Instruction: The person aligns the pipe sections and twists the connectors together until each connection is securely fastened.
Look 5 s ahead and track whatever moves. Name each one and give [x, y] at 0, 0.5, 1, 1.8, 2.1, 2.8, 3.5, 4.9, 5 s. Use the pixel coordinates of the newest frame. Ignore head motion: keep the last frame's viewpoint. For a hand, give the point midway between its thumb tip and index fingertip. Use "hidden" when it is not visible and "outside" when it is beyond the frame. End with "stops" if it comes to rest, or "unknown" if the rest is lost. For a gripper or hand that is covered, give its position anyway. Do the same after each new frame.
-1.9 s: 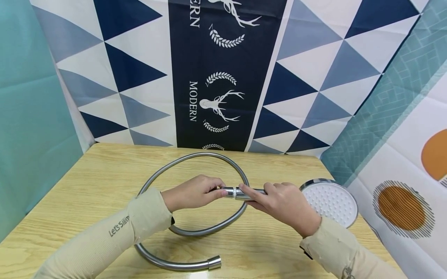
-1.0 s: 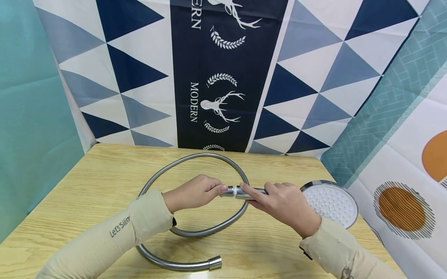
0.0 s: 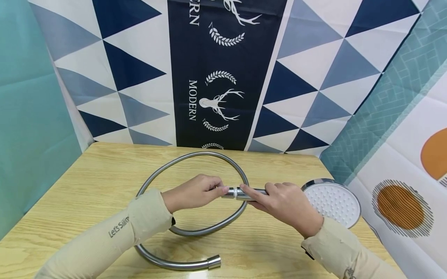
chrome handheld shower head: [323, 201] [322, 203] [322, 203] [322, 203] [322, 203] [325, 205] [330, 207] [327, 202] [325, 201]

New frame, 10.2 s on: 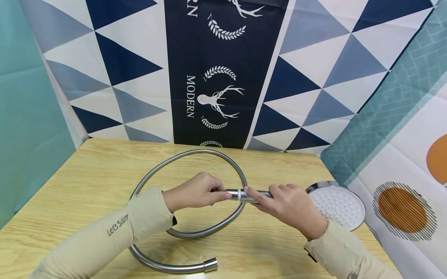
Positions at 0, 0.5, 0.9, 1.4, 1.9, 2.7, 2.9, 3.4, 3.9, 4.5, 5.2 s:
chrome handheld shower head: [326, 203] [330, 204] [330, 205] [332, 206] [333, 209] [334, 210] [334, 211] [334, 212] [329, 212] [330, 212] [332, 215]
left hand: [233, 200] [237, 194] [237, 196] [239, 193] [240, 199] [242, 200] [243, 197] [244, 202] [241, 195] [239, 202] [240, 199]

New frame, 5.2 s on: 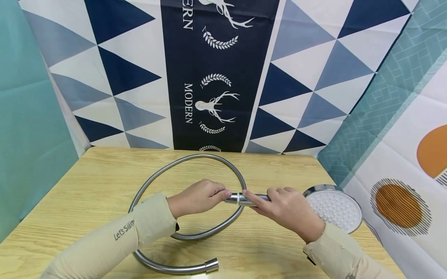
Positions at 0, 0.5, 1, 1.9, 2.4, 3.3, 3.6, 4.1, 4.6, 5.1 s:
chrome handheld shower head: [323, 206] [321, 203] [320, 202] [318, 199] [316, 199] [316, 200] stops

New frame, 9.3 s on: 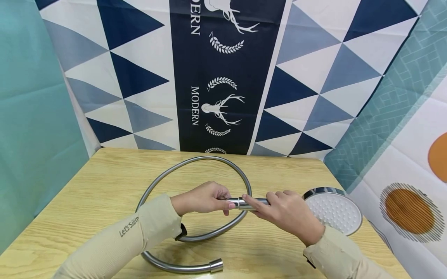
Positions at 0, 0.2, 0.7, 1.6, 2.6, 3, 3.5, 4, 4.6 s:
chrome handheld shower head: [323, 208] [323, 208] [321, 206] [308, 193] [247, 168] [233, 167] [216, 169] [206, 172] [201, 169]
flexible metal shower hose: [218, 158] [219, 158] [218, 157] [218, 158] [208, 156] [206, 155] [205, 155] [200, 159] [199, 159]
left hand: [240, 208] [240, 207] [240, 210] [234, 200] [200, 188] [190, 188] [181, 190] [176, 197] [175, 204]
right hand: [256, 204] [256, 203] [255, 204] [253, 190] [218, 175] [209, 176] [199, 181] [195, 191] [205, 229]

